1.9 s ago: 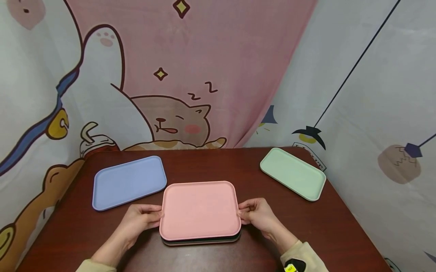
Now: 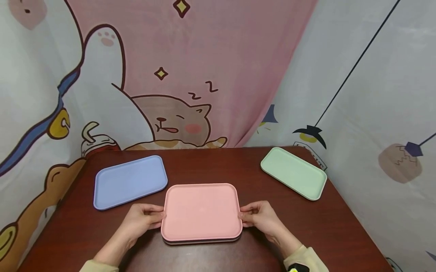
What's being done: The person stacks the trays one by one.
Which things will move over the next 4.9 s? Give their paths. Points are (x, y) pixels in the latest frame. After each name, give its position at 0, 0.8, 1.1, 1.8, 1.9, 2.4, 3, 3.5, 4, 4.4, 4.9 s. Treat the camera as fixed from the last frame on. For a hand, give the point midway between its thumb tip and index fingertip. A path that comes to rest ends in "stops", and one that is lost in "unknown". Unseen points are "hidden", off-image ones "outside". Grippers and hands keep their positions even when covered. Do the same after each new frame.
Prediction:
left hand: (169, 214) (169, 217) (169, 217) (144, 200) (136, 195) (105, 186) (90, 190) (92, 192) (96, 191) stops
right hand: (242, 214) (243, 215) (243, 215) (249, 192) (247, 186) (225, 171) (194, 166) (179, 171) (171, 173) stops

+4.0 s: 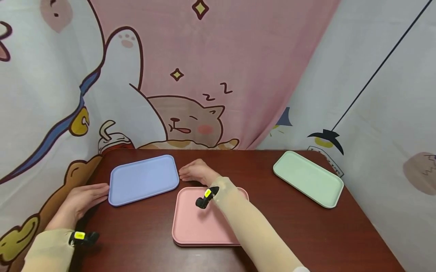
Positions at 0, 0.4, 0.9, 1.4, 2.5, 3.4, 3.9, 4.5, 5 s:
blue tray: (144, 180) (143, 179) (143, 179) (145, 179) (170, 175) (196, 182) (207, 190) (216, 200) (218, 207)
left hand: (111, 188) (112, 186) (112, 186) (114, 188) (137, 176) (161, 180) (171, 186) (181, 197) (183, 203)
right hand: (183, 173) (181, 174) (181, 173) (184, 173) (211, 172) (241, 185) (251, 195) (261, 206) (262, 214)

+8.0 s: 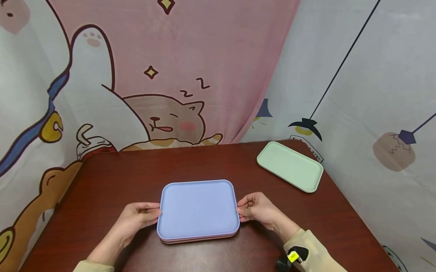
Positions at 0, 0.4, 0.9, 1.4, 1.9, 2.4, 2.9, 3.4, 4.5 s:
left hand: (165, 210) (165, 210) (159, 203) (162, 186) (180, 166) (198, 158) (215, 154) (230, 154) (249, 157)
right hand: (241, 210) (241, 213) (256, 203) (278, 192) (297, 188) (311, 186) (320, 186) stops

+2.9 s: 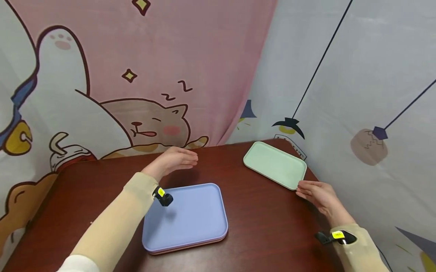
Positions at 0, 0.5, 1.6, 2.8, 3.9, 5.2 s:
light green tray: (275, 165) (275, 165) (274, 165) (269, 174) (267, 167) (247, 169)
left hand: (200, 157) (217, 157) (236, 159) (244, 168) (241, 162) (217, 167)
right hand: (304, 183) (306, 184) (306, 185) (305, 189) (304, 183) (290, 181)

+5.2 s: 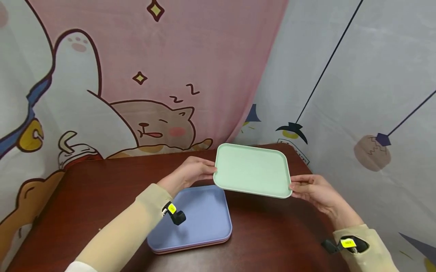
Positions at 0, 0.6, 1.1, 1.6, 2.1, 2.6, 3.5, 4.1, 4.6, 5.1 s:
light green tray: (253, 171) (240, 174) (231, 176) (221, 179) (214, 184) (207, 190) (195, 204) (190, 211) stops
left hand: (223, 168) (209, 173) (198, 178) (187, 183) (180, 190) (172, 196) (160, 212) (156, 219) stops
right hand: (294, 184) (282, 185) (274, 187) (266, 189) (259, 193) (252, 196) (240, 210) (235, 215) stops

